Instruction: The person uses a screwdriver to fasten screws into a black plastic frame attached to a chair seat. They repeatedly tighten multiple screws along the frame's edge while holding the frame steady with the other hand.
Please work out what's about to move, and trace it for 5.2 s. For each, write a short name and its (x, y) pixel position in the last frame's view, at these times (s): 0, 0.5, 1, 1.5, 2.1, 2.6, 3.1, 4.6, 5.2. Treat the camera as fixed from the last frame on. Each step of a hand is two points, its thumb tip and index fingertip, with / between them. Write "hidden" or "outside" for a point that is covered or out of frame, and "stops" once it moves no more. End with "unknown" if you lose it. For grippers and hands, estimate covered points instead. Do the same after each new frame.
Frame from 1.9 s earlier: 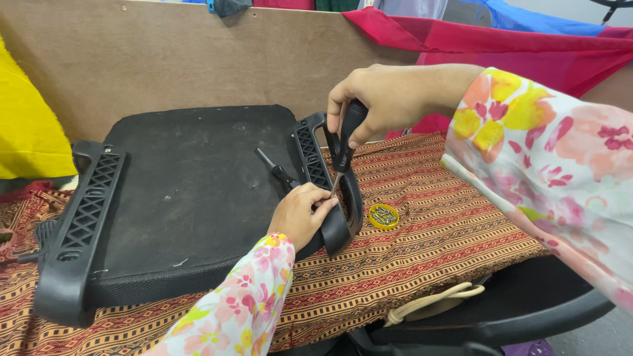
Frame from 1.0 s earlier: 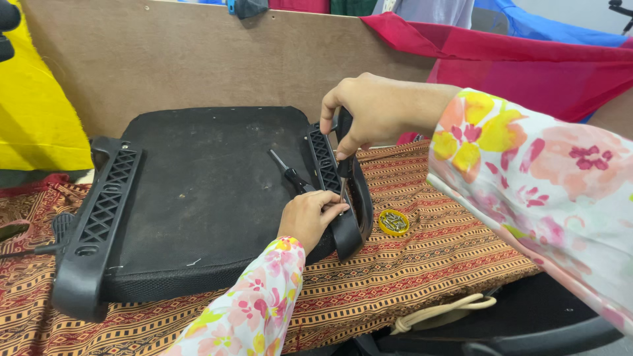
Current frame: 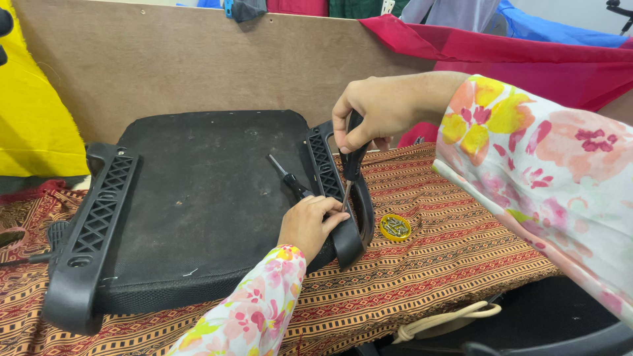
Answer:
right hand: (344, 151)/(352, 147) (353, 160)/(352, 155) (332, 130)/(340, 119) (340, 145)/(356, 146) (350, 162)/(353, 156) (357, 168)/(357, 159) (336, 137)/(359, 103) (344, 137)/(377, 131) (341, 137)/(370, 130)

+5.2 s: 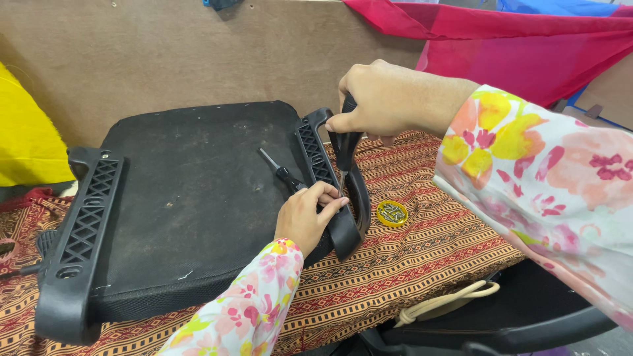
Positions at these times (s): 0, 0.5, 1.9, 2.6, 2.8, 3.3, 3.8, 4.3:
right hand: (332, 126)/(362, 117) (331, 126)/(361, 121) (325, 118)/(379, 128) (334, 118)/(380, 132) (334, 117)/(379, 132) (326, 130)/(349, 121) (332, 146)/(336, 132) (361, 156)/(349, 150)

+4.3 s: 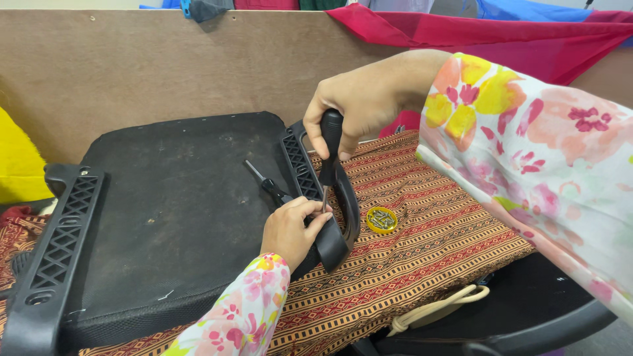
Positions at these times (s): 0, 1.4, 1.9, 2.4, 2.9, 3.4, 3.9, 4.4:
right hand: (344, 164)/(332, 158) (332, 166)/(321, 157) (334, 161)/(296, 136) (323, 158)/(343, 142) (329, 164)/(329, 151) (292, 156)/(295, 114) (320, 152)/(341, 145) (318, 157)/(334, 147)

